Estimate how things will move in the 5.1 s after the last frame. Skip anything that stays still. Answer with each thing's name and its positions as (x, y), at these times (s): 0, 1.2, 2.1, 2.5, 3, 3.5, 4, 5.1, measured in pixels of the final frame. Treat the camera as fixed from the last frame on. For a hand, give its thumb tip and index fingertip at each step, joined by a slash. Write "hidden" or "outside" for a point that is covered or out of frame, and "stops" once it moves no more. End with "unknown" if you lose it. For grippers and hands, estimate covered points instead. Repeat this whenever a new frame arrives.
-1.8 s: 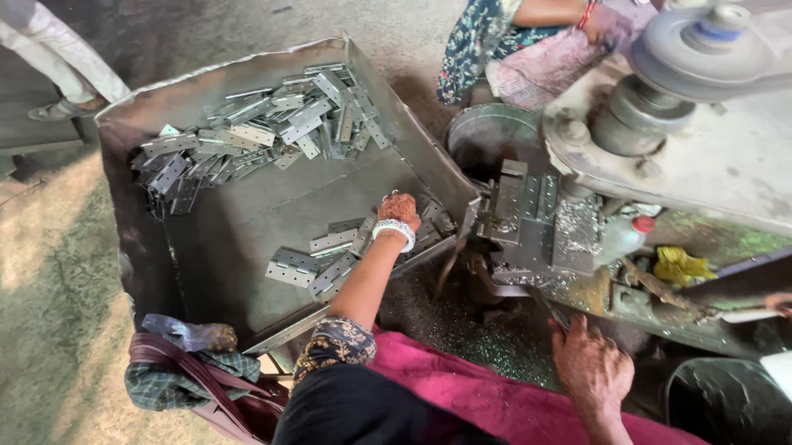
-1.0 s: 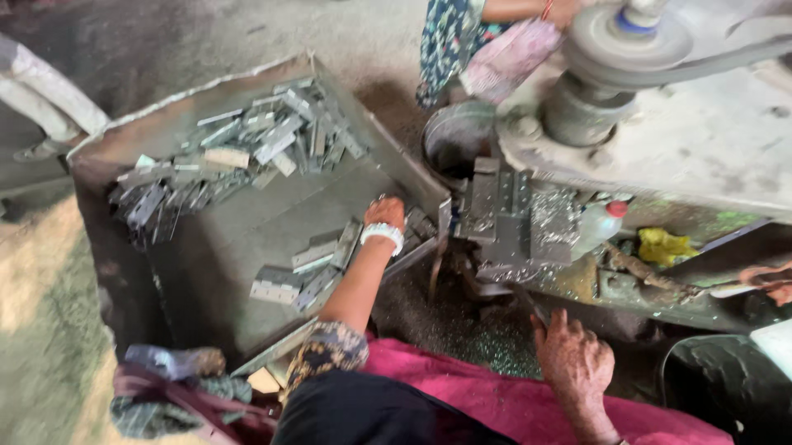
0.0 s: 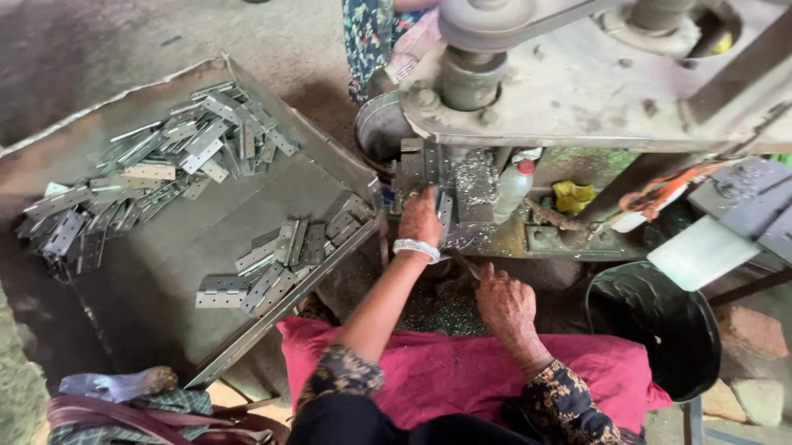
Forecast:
metal lever handle: (470, 268) (474, 284) (477, 271) (477, 273) (482, 273) (468, 291) (475, 295) (482, 278)
steel hinge: (441, 213) (435, 178) (444, 195) (452, 189) (438, 183) (434, 193) (435, 182) hidden
left hand: (431, 209)/(431, 189) (447, 209)/(444, 197) (456, 219)/(442, 199) (465, 204)/(460, 203) (454, 215)/(445, 205) (446, 222)/(433, 203) (444, 212)/(440, 193) (361, 226)/(341, 205)
right hand: (478, 284)/(492, 269) (480, 300)/(495, 299) (479, 291)/(496, 285) (476, 289)/(493, 279) (478, 292)/(499, 285) (464, 310)/(481, 315) (474, 307)/(493, 304) (489, 292)/(503, 282)

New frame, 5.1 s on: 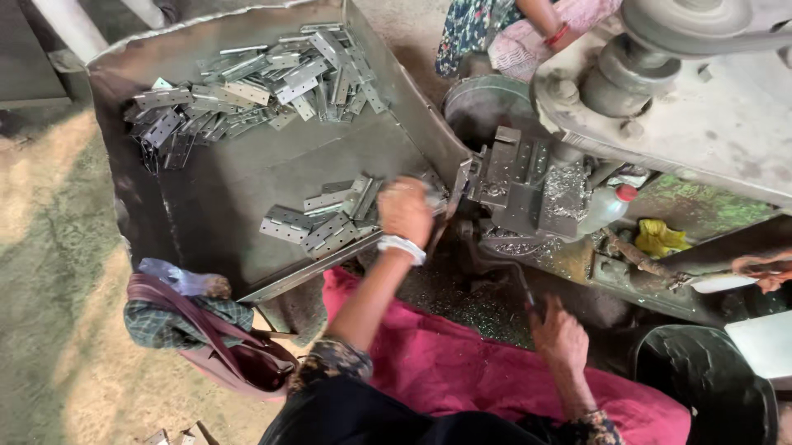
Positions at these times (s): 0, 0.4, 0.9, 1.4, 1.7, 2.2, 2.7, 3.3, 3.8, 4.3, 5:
metal lever handle: (526, 290) (528, 284) (522, 287) (520, 283) (514, 302) (515, 303) (519, 301) (519, 280) (522, 288) (514, 303) (525, 284)
steel hinge: (364, 198) (364, 175) (518, 199) (510, 196) (515, 179) (519, 174) (521, 174) (516, 220) (520, 198) (518, 192) (522, 178)
left hand: (425, 202)/(412, 176) (365, 185)/(363, 177) (522, 227)/(517, 213) (510, 226)/(507, 203) (525, 219)/(511, 198) (512, 213)/(514, 194) (513, 207)/(514, 189) (510, 241)/(507, 216) (516, 222)/(512, 225) (520, 220)/(509, 213) (514, 208)/(512, 202)
right hand: (530, 307)/(547, 302) (532, 298)/(550, 291) (517, 300)/(541, 286) (514, 298)/(536, 293) (510, 314)/(529, 317) (513, 315)/(533, 320) (515, 315)/(535, 325) (517, 293)/(538, 292) (515, 300)/(534, 293) (511, 313)/(526, 316) (517, 305)/(539, 311)

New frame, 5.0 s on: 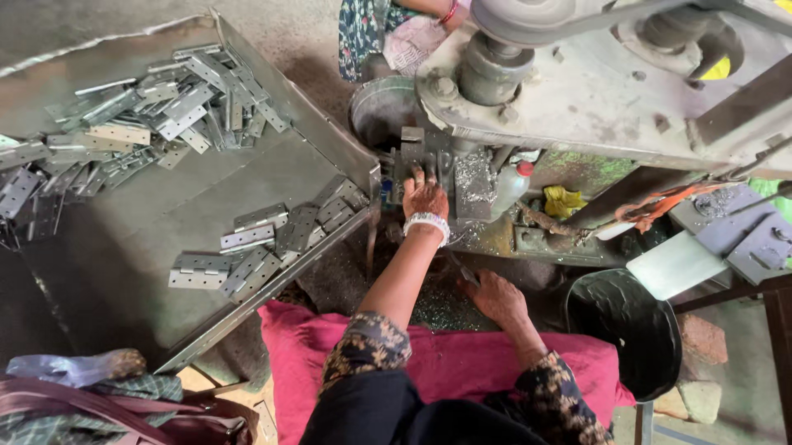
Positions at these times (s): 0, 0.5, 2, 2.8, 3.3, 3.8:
metal lever handle: (463, 269) (461, 281) (461, 274) (460, 288) stops
steel hinge: hidden hidden (437, 198) (437, 176) (436, 167) (435, 159)
left hand: (437, 200)/(434, 195) (438, 189)/(432, 175) (450, 226)/(434, 222) (442, 206)/(439, 189) (438, 197)/(437, 178) (441, 189)/(436, 175)
right hand: (460, 290)/(480, 290) (460, 296)/(478, 297) (458, 287)/(479, 270) (456, 295)/(475, 295) (457, 300)/(476, 298) (463, 302)/(483, 287)

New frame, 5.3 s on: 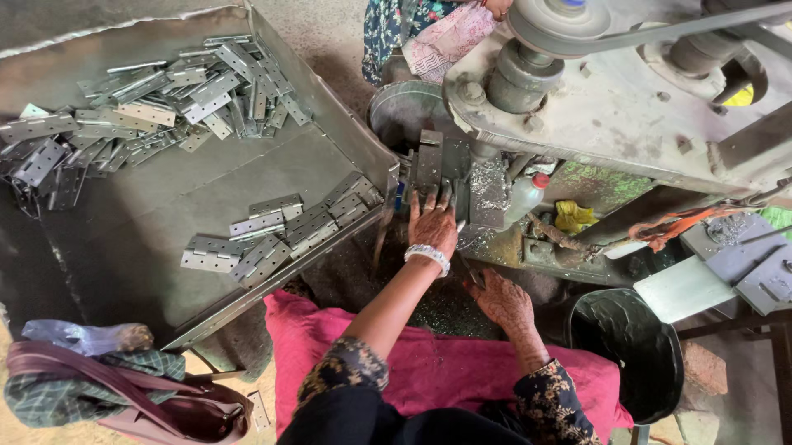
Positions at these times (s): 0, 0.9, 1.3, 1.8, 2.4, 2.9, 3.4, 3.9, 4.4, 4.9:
metal lever handle: (471, 272) (468, 293) (465, 293) (468, 287) (465, 293) (475, 274) (468, 271) (478, 285) (478, 285) (472, 272)
steel hinge: (450, 200) (448, 194) (448, 192) (451, 177) (456, 160) hidden hidden hidden hidden hidden
steel hinge: hidden hidden hidden hidden hidden hidden (326, 213) (336, 214) (444, 202) (446, 194)
left hand: (462, 222)/(452, 196) (461, 214)/(447, 203) (462, 216)/(452, 191) (448, 215)/(448, 199) (458, 195)/(454, 184) (334, 218)/(323, 202) (329, 231)/(324, 183) (326, 216)/(328, 192) (442, 220)/(450, 207) (448, 221)/(442, 214)
right hand: (466, 284)/(484, 277) (464, 300)/(482, 303) (466, 302)/(477, 301) (466, 300)/(482, 301) (465, 301)/(482, 303) (488, 274)/(501, 266) (477, 277)/(482, 267) (378, 265)/(386, 245) (480, 258)/(501, 233) (464, 287)/(484, 286)

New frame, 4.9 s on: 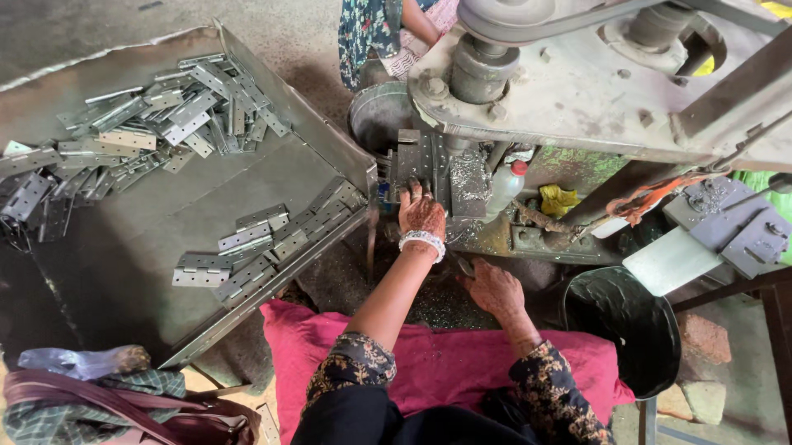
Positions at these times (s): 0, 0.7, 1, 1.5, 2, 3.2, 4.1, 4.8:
metal lever handle: (463, 265) (460, 282) (461, 288) (463, 283) (466, 267) (461, 262) (458, 290) (461, 276)
steel hinge: (432, 190) (432, 177) (433, 169) (434, 160) (450, 181) (430, 188) (433, 178) (437, 159)
left hand: (436, 216)/(430, 210) (436, 206)/(435, 194) (435, 195)/(433, 180) (436, 190)/(434, 177) (454, 203)/(449, 203) (436, 207)/(433, 189) (444, 195)/(433, 183) (439, 189)/(436, 176)
right hand: (459, 280)/(478, 277) (461, 290)/(479, 290) (459, 292)/(477, 292) (457, 295)/(475, 293) (470, 262)/(484, 255) (456, 277)/(475, 269) (457, 302)/(475, 305) (462, 292)/(481, 293)

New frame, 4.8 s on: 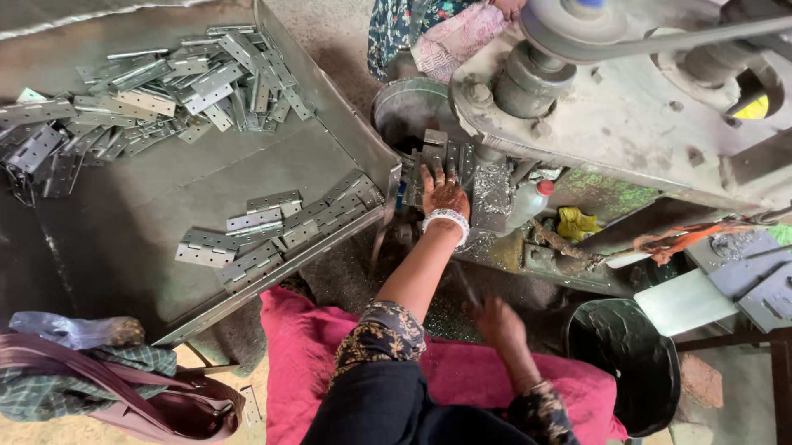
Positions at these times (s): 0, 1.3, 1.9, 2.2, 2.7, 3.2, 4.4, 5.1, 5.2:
metal lever handle: (467, 287) (464, 273) (461, 298) (464, 290) (464, 295) (463, 295) (492, 295) stops
steel hinge: hidden (435, 204) (450, 195) (453, 185) (453, 171) (456, 162) (447, 203) stops
left hand: (456, 195)/(454, 181) (437, 222)/(441, 211) (458, 214)/(450, 202) (452, 210)/(450, 199) (455, 203)/(454, 183) (461, 192)/(458, 177) (257, 226)/(212, 221) (268, 230)/(231, 223) (267, 229)/(227, 220)
right hand: (463, 302)/(483, 305) (463, 288)/(480, 275) (457, 307)/(474, 307) (465, 303)/(483, 306) (461, 306)/(480, 304) (463, 315)/(480, 311) (367, 257)/(378, 223) (322, 234)/(331, 197) (321, 233)/(330, 197)

